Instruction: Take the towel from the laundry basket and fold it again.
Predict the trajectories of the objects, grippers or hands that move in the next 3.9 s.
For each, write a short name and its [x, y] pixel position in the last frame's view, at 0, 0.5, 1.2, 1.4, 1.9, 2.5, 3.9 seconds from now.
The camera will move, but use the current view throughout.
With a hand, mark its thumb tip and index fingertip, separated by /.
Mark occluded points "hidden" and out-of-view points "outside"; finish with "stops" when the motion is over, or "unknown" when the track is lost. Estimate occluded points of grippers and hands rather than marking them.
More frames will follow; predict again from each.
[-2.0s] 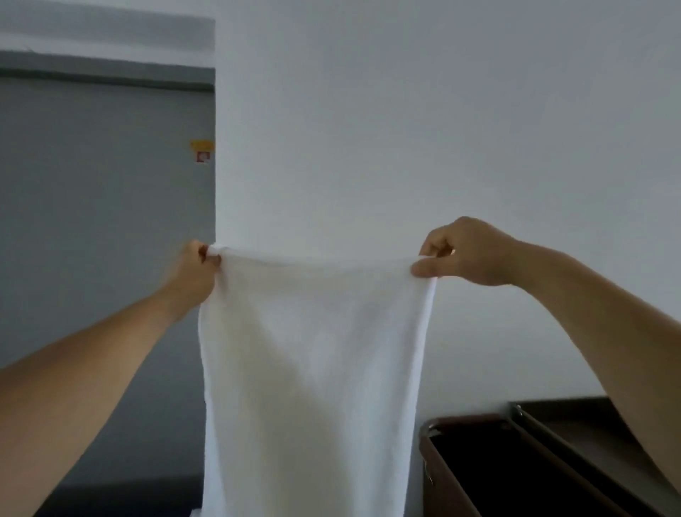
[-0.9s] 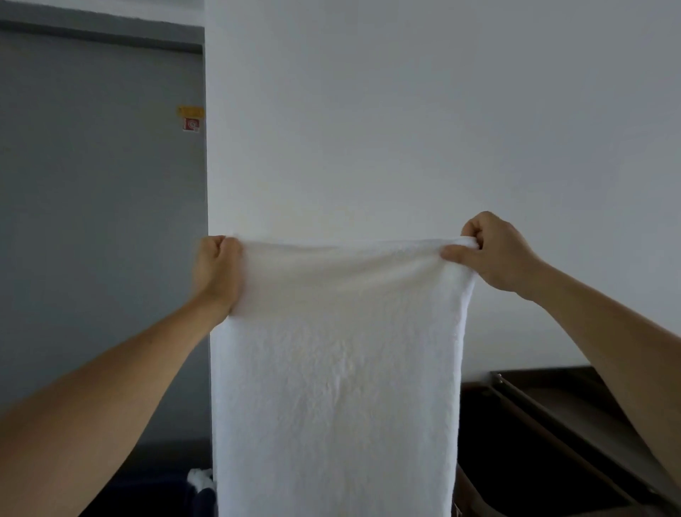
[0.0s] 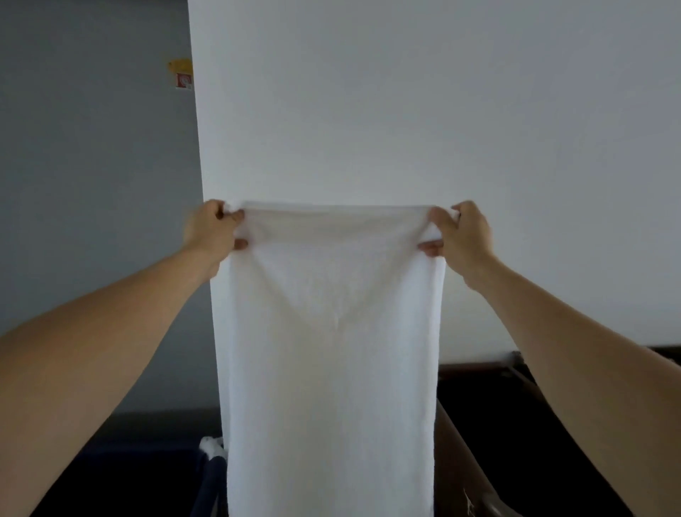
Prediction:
white towel: [333, 368] [342, 347] outside outside outside outside outside
left hand: [239, 212]/[234, 213] [214, 218]/[211, 215] outside outside/[212, 510] outside [253, 490]/[254, 499] outside
right hand: [432, 208]/[443, 216] [474, 209]/[486, 221] outside [417, 471]/[434, 489] outside [405, 502]/[407, 507] outside

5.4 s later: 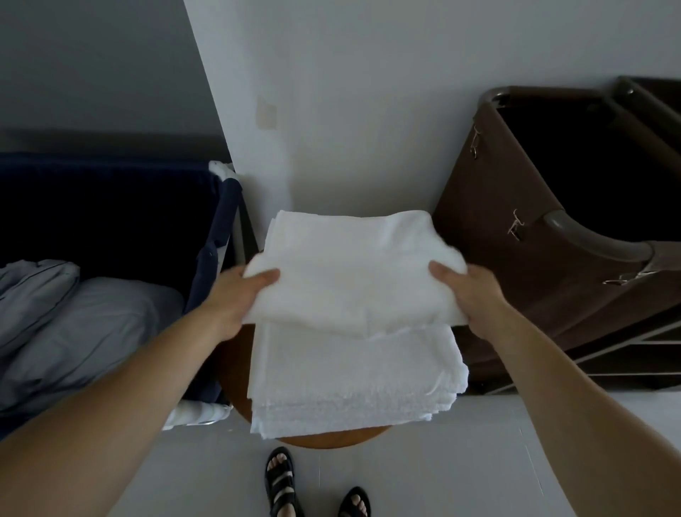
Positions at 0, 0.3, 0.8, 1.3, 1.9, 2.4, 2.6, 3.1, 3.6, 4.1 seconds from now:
white towel: [356, 277] [345, 307] [345, 309] [347, 305] [352, 310] [356, 311] [355, 308] [353, 306] [351, 296] [351, 296]
left hand: [278, 271]/[272, 271] [270, 342]/[254, 335] [263, 336]/[259, 339] [281, 277]/[276, 272] [288, 268]/[279, 266] [282, 273]/[276, 267] [272, 268]/[270, 258] [280, 284]/[266, 284] [338, 338]/[321, 300] [319, 337]/[303, 298]
right hand: [428, 265]/[436, 270] [424, 319]/[438, 332] [439, 319]/[452, 331] [420, 293]/[429, 297] [424, 296]/[433, 306] [433, 300]/[441, 307] [436, 283]/[442, 290] [432, 285]/[438, 296] [381, 336]/[396, 300] [367, 326]/[380, 288]

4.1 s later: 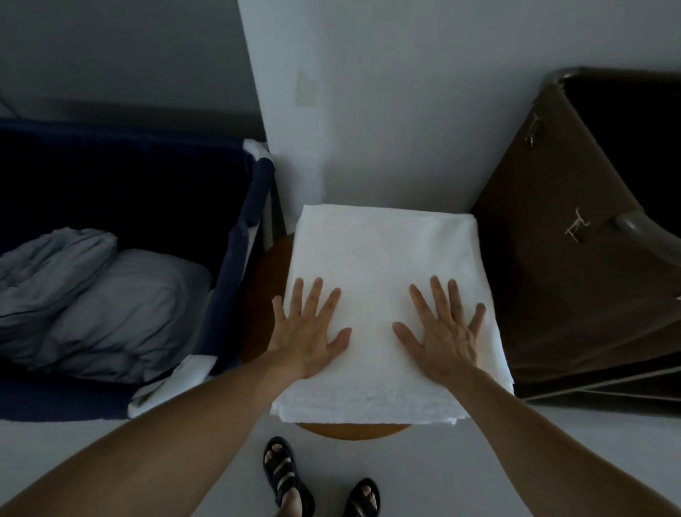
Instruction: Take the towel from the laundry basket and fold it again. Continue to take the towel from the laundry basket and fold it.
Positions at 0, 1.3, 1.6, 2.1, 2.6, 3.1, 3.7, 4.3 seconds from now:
white towel: hidden [224, 331] [224, 331] [211, 345] [144, 257] [57, 36] outside [485, 214]
left hand: [348, 327]/[333, 286] [162, 291]/[160, 274] [175, 299]/[176, 284] [172, 301]/[171, 282] [123, 259]/[125, 209] [82, 116]/[41, 15] outside [478, 81]/[460, 69]
right hand: [399, 321]/[415, 282] [194, 315]/[217, 294] [205, 336]/[240, 309] [205, 335]/[219, 330] [146, 250]/[164, 242] outside outside outside

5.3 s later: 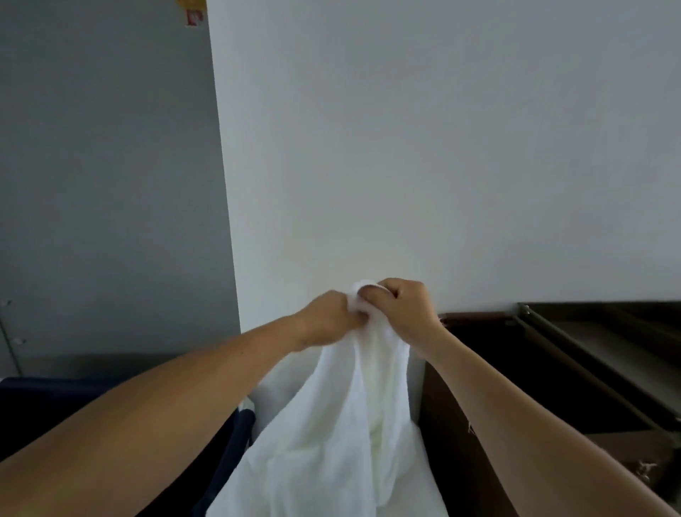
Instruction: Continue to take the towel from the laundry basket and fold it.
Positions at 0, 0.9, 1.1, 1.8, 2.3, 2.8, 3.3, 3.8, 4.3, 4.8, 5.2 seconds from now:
white towel: [346, 416] [331, 378] [325, 365] [387, 415] [375, 417] [337, 353] [356, 434] [347, 429] [357, 438] [359, 411] [350, 425]
left hand: [369, 317]/[370, 315] [332, 234]/[340, 241] [318, 212]/[323, 221] [366, 339]/[377, 326] [359, 365]/[387, 328] [333, 180]/[337, 185] [353, 364]/[349, 371] [357, 307]/[335, 322] [367, 313]/[343, 324] [343, 340]/[337, 316] [387, 315]/[378, 332]
right hand: [358, 290]/[375, 310] [339, 358]/[359, 348] [347, 387]/[357, 381] [368, 304]/[390, 319] [374, 336]/[375, 321] [412, 310]/[414, 326] [394, 335]/[390, 346] [400, 354]/[382, 344] [365, 360]/[384, 378] [423, 301]/[409, 297] [390, 321]/[402, 329]

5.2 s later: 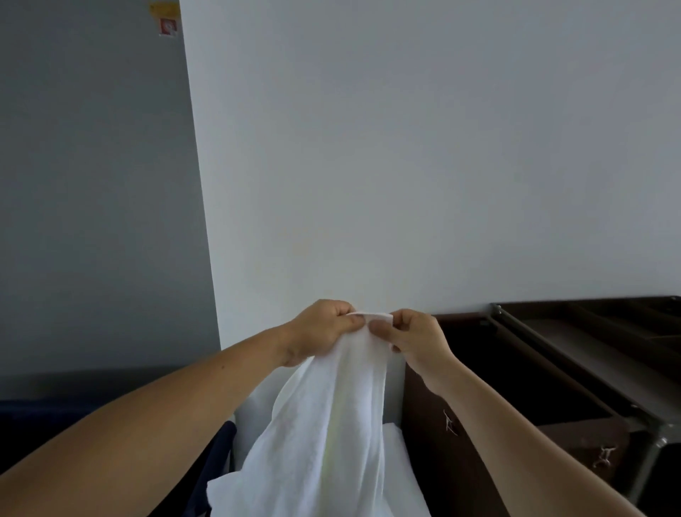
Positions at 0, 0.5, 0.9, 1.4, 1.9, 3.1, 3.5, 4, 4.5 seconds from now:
white towel: [330, 426] [333, 432] [342, 426] [340, 435] [343, 439] [359, 363] [359, 346] [364, 349] [367, 368]
left hand: [364, 318]/[356, 335] [351, 327]/[362, 339] [351, 329]/[362, 333] [358, 323]/[357, 335] [358, 334]/[364, 339] [307, 333]/[295, 344] [288, 335]/[266, 353] [281, 335]/[279, 350] [265, 317]/[268, 304]
right hand: [367, 323]/[379, 331] [367, 321]/[377, 331] [373, 312]/[381, 325] [363, 326]/[373, 330] [364, 338]/[363, 343] [407, 186]/[403, 200] [412, 156]/[410, 166] [426, 156]/[425, 162] [463, 198]/[462, 210]

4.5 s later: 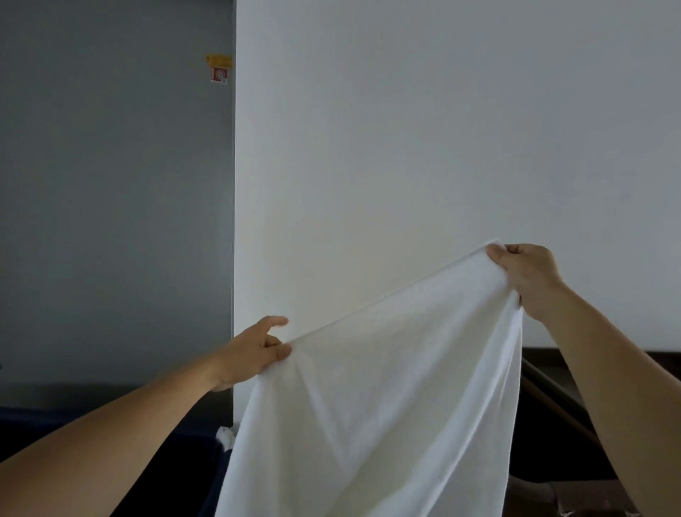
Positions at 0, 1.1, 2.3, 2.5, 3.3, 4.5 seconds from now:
white towel: [388, 405] [373, 395] [377, 409] [378, 413] [360, 450] [351, 333]
left hand: [291, 346]/[295, 334] [352, 369]/[352, 355] [262, 310]/[266, 314] [283, 302]/[284, 307] [368, 334]/[380, 338] [313, 188]/[312, 200]
right hand: [486, 247]/[484, 257] [424, 232]/[430, 243] [478, 267]/[490, 280] [463, 275]/[464, 289] [382, 337]/[357, 331] [425, 326]/[430, 282]

